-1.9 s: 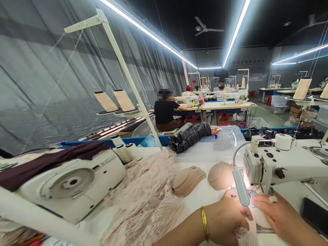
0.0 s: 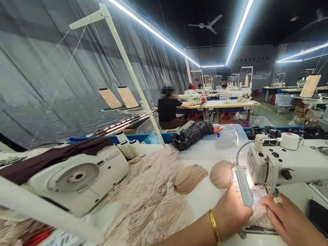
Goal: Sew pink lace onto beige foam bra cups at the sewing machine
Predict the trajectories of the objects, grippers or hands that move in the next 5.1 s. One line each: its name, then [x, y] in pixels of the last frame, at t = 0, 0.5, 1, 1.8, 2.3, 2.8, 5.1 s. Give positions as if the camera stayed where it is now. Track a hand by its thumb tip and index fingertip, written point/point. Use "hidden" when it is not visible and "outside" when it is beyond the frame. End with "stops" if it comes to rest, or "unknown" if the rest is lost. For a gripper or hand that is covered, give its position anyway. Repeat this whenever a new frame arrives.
pink lace piece: [259, 215] [258, 213] [255, 212] [256, 210] [256, 208] [255, 207] [240, 188]
right hand: [272, 210]/[261, 203] [269, 206]/[262, 196] [270, 213]/[255, 208] [266, 208]/[254, 194] [268, 210]/[254, 199] [268, 210]/[253, 199] [267, 211]/[254, 206]

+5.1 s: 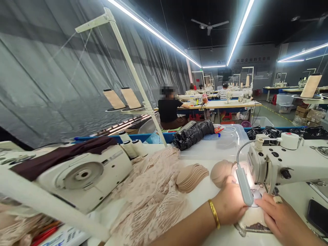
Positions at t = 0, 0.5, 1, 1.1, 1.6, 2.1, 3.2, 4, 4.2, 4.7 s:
pink lace piece: [241, 188] [233, 217] outside outside outside outside outside [217, 198] stops
beige foam bra cup: hidden hidden hidden hidden hidden [223, 176] outside [232, 217] [242, 214] [248, 215]
left hand: [248, 206]/[245, 206] outside outside outside/[208, 245] outside/[223, 220] [217, 186]/[218, 178] outside [236, 243]/[230, 236] [242, 218]/[240, 223] [241, 212]/[241, 220]
right hand: [268, 210]/[254, 205] [270, 210]/[260, 205] outside/[234, 227] outside outside [235, 217]/[244, 233] [250, 227]/[243, 226] [246, 219]/[244, 226] [255, 216]/[248, 222] [263, 216]/[247, 213]

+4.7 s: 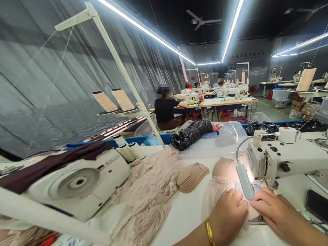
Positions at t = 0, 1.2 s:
pink lace piece: [218, 195] [228, 182]
left hand: [243, 206]/[242, 214] [251, 202]/[249, 200]
right hand: [264, 209]/[249, 207] [268, 204]/[253, 199]

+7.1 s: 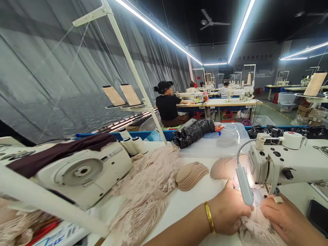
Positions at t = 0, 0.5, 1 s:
pink lace piece: [258, 226] [255, 215] [252, 215]
beige foam bra cup: [241, 179] [237, 173] [237, 172]
right hand: [270, 213]/[267, 222] [273, 203]/[263, 199] [269, 213]/[258, 204]

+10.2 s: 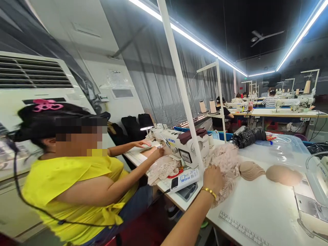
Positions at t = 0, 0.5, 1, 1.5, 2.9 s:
pink lace piece: [225, 176] [242, 187] [264, 200] [266, 208] hidden
metal thread snips: hidden outside outside [297, 232] outside

